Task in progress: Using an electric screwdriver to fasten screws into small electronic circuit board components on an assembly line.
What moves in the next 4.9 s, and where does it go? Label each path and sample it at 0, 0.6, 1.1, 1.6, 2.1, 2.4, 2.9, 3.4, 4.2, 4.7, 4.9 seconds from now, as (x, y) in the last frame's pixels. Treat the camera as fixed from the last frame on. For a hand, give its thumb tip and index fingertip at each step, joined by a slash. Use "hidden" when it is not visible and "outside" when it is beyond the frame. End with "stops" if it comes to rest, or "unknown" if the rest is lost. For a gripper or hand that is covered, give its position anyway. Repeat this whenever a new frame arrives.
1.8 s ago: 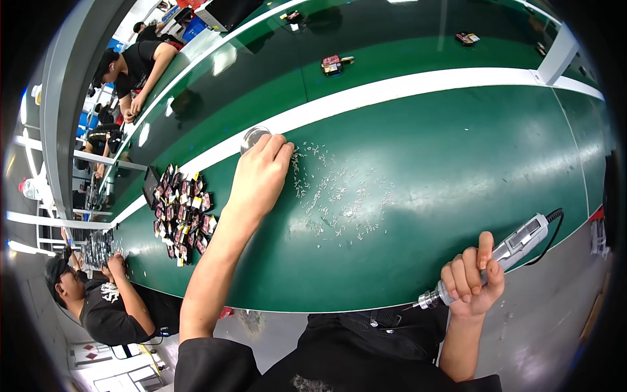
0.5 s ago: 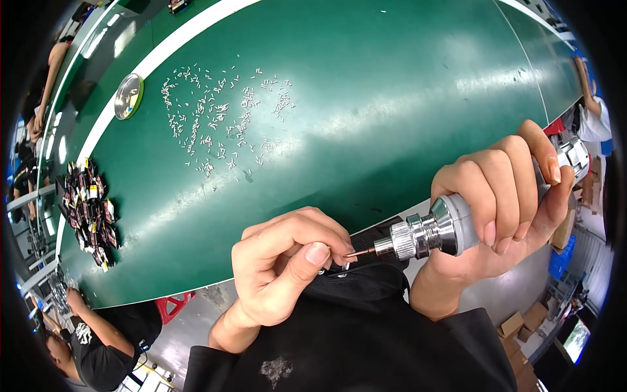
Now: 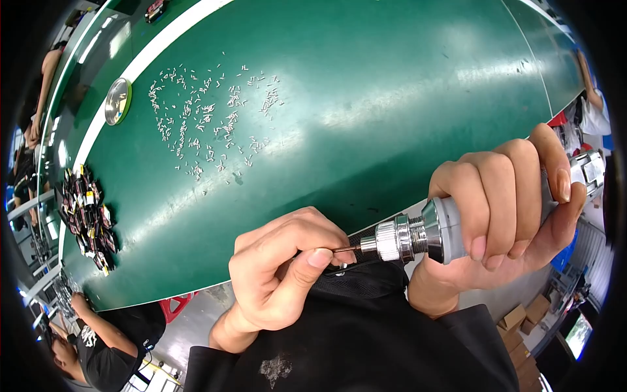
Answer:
silver-gray electric screwdriver: (482, 218) (471, 187) (455, 167) (460, 158) (469, 166) (477, 206) (453, 215) (486, 210) (517, 156) (526, 166) (528, 182)
small black circuit board module: (155, 11) (155, 11) (155, 11) (102, 24) (314, 60) (389, 156) (397, 166) (395, 186) (402, 190) (410, 179) (421, 180)
tiny silver screw: (331, 251) (330, 237) (343, 219) (340, 217) (351, 231) hidden hidden hidden hidden hidden hidden
left hand: (335, 249)/(338, 251) (350, 235)/(345, 204) (124, 48)/(118, 62) (135, 51)/(135, 27) (305, 104)/(318, 45) (379, 178)/(402, 141) (380, 173)/(397, 148) (373, 204)/(396, 170) (368, 204)/(392, 171) (368, 201)/(390, 169) (377, 217)/(394, 181)
right hand: (580, 186)/(559, 185) (548, 144)/(530, 151) (486, 131)/(475, 141) (476, 131)/(461, 141) (482, 146)/(467, 155) (483, 192)/(465, 201) (436, 207)/(431, 214) (476, 220)/(465, 222) (583, 150)/(547, 141) (555, 176)/(526, 163) (531, 232)/(527, 196)

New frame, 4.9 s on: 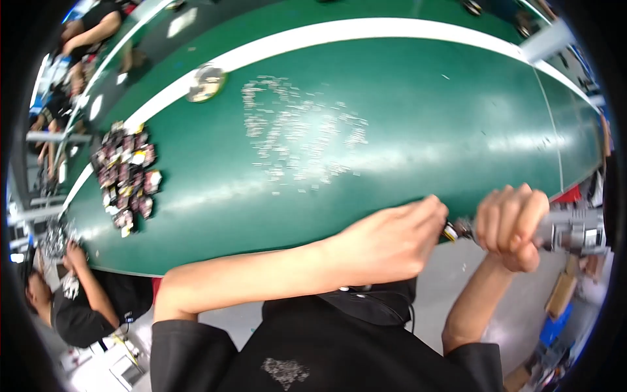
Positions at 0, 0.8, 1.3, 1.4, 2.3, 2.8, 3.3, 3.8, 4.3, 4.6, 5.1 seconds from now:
silver-gray electric screwdriver: (524, 230) (462, 209) (468, 215) (469, 216) (469, 218) (470, 219) (466, 220) (473, 223) (492, 241) (490, 246) (494, 220)
tiny silver screw: hidden hidden hidden hidden hidden hidden (261, 139) (318, 203) (379, 260) (384, 257) (392, 239)
left hand: (412, 250)/(431, 224) (159, 176)/(144, 156) (248, 125)/(251, 114) (247, 124)/(249, 115) (250, 120)/(254, 109) (245, 124)/(252, 111) (255, 144)/(254, 139) (306, 199)/(310, 199) (375, 253)/(382, 262) (384, 252)/(380, 253) (302, 178)/(304, 147)
right hand: (523, 260)/(523, 240) (483, 189)/(473, 197) unknown

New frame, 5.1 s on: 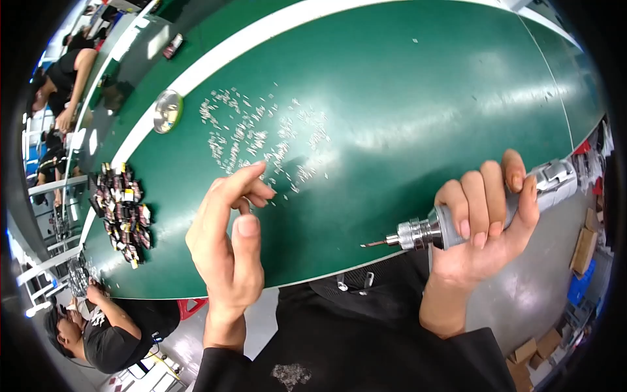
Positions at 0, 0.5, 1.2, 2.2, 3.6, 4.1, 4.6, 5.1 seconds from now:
silver-gray electric screwdriver: (485, 211) (464, 205) (479, 229) (459, 245) (503, 219) (520, 218) (462, 207) (462, 207)
small black circuit board module: (173, 46) (178, 56) (413, 190) (439, 216) (421, 218) hidden hidden hidden
left hand: (248, 205)/(254, 168) (186, 58)/(168, 57) (370, 210)/(403, 175) (391, 239)/(405, 215) (388, 244)/(404, 221) (340, 261)/(352, 225) (137, 216)/(122, 200) (220, 152)/(218, 139)
right hand: (532, 172)/(515, 182) (483, 179)/(471, 188) (486, 222)/(469, 230) (442, 248)/(439, 253) (547, 252)/(519, 237) (562, 237)/(542, 216) (482, 192)/(467, 196) (484, 192)/(467, 195)

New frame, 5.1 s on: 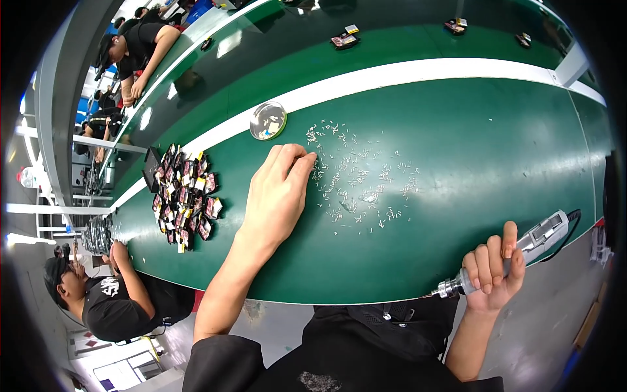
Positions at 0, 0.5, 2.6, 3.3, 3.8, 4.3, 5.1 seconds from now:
silver-gray electric screwdriver: (505, 259) (506, 259) (512, 273) (502, 262) (504, 261) (508, 286) (488, 295)
small black circuit board module: (345, 40) (345, 40) (345, 40) (345, 40) (280, 50) (465, 227) (463, 245)
tiny silver screw: hidden hidden (432, 284) (412, 276) (418, 284) (424, 315) (415, 325)
left hand: (308, 169)/(312, 157) (305, 159)/(307, 151) (425, 282)/(424, 273) (290, 69)/(271, 62) (286, 69)/(284, 50) (439, 242)/(469, 216) (444, 246)/(461, 233)
right hand: (523, 249)/(509, 250) (521, 251)/(508, 254) (559, 252)/(544, 257) (515, 243)/(505, 249) (511, 244)/(500, 249) (508, 278)/(504, 281) (474, 293)/(474, 294)

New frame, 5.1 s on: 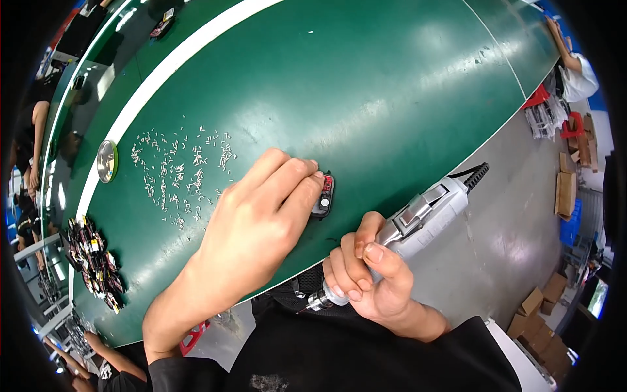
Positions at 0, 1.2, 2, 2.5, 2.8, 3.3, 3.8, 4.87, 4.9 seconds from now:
silver-gray electric screwdriver: (390, 242) (468, 216) (432, 177) (423, 202) (433, 192) (419, 179) (398, 183) (405, 197) (402, 200)
small black circuit board module: (322, 194) (344, 220) (347, 217) (356, 215) hidden hidden hidden hidden hidden
tiny silver screw: (298, 313) hidden (340, 206) hidden hidden hidden hidden hidden hidden
left hand: (302, 203)/(312, 181) (313, 238)/(331, 210) (311, 231)/(325, 208) (321, 241)/(330, 212) (319, 251)/(322, 217) (95, 279)/(83, 269) (142, 216)/(133, 199) (222, 245)/(218, 243) (233, 251)/(229, 249)
right hand: (367, 247)/(366, 247) (565, 194)/(514, 189) (526, 139)/(473, 151) (492, 200)/(447, 186) (445, 240)/(441, 201) (435, 181)/(424, 176) (414, 159)/(403, 169) (435, 150)/(413, 169) (447, 148)/(423, 169)

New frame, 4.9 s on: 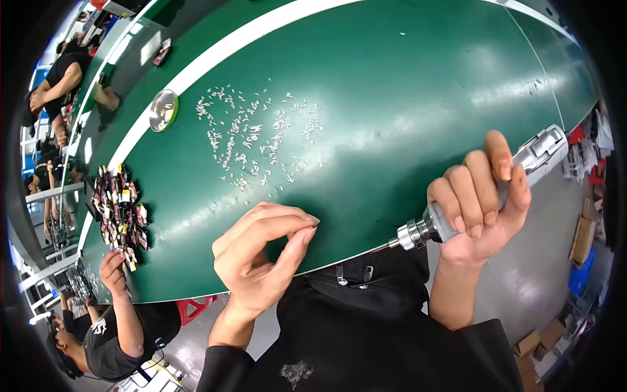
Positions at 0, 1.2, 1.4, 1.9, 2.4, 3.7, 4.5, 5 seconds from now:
silver-gray electric screwdriver: (480, 196) (482, 204) (479, 201) (476, 192) (472, 189) (451, 242) (463, 237) (502, 202)
small black circuit board module: (162, 53) (162, 53) (162, 53) (162, 53) (138, 85) (402, 216) stops
tiny silver screw: (317, 224) (378, 238) (370, 237) (373, 234) (366, 237) hidden hidden (410, 213)
left hand: (303, 222)/(303, 218) (369, 234)/(367, 237) (345, 229)/(346, 209) (136, 119)/(135, 113) (149, 85)/(133, 81) (370, 228)/(386, 202) (367, 235)/(389, 209) (372, 229)/(384, 210)
right hand: (518, 161)/(501, 173) (539, 168)/(520, 177) (533, 162)/(517, 171) (502, 162)/(492, 170) (487, 164)/(478, 172) (439, 243)/(430, 246) (460, 235)/(451, 238) (567, 178)/(536, 180)

